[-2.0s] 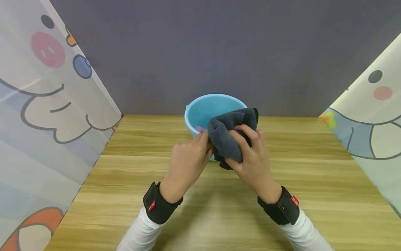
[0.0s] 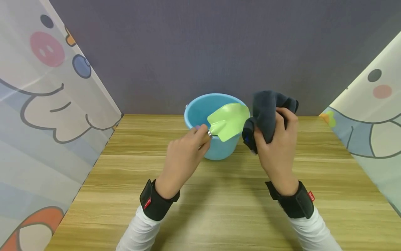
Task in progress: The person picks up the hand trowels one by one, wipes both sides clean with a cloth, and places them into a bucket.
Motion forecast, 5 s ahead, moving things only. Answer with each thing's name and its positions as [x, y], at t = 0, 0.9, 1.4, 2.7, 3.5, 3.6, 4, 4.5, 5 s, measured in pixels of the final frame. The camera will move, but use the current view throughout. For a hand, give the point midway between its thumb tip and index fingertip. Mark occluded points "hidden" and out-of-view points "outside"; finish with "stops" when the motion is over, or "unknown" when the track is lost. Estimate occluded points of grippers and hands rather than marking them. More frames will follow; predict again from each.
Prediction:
light green hand trowel with wooden handle: [221, 126] [221, 125] [256, 123] [228, 143] [223, 133] [221, 130] [211, 119] [219, 127] [256, 124]
dark gray cloth: [268, 118] [233, 137] [226, 143] [266, 124] [264, 119] [264, 119] [269, 117] [254, 125] [228, 133]
left hand: [203, 139] [210, 143] [207, 156] [218, 156] [212, 145] [211, 143] [203, 132] [210, 136] [213, 143]
right hand: [266, 119] [230, 149] [221, 156] [265, 130] [262, 123] [261, 122] [266, 123] [251, 132] [226, 140]

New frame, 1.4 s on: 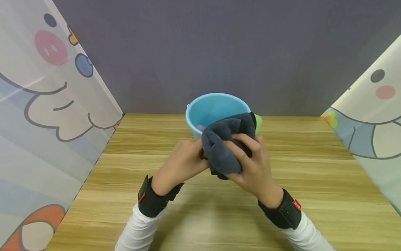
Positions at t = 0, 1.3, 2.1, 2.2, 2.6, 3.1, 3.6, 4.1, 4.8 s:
light green hand trowel with wooden handle: [258, 123] [230, 143] [224, 133] [223, 130] [212, 118] [220, 127] [258, 124] [244, 126] [224, 130]
dark gray cloth: [227, 142] [268, 124] [266, 119] [266, 119] [271, 117] [256, 125] [230, 132] [234, 131] [255, 121]
left hand: [208, 156] [219, 155] [213, 145] [213, 142] [205, 131] [212, 136] [214, 142] [218, 141] [214, 135]
right hand: [223, 155] [267, 130] [264, 123] [263, 122] [268, 123] [253, 132] [228, 140] [233, 137] [254, 124]

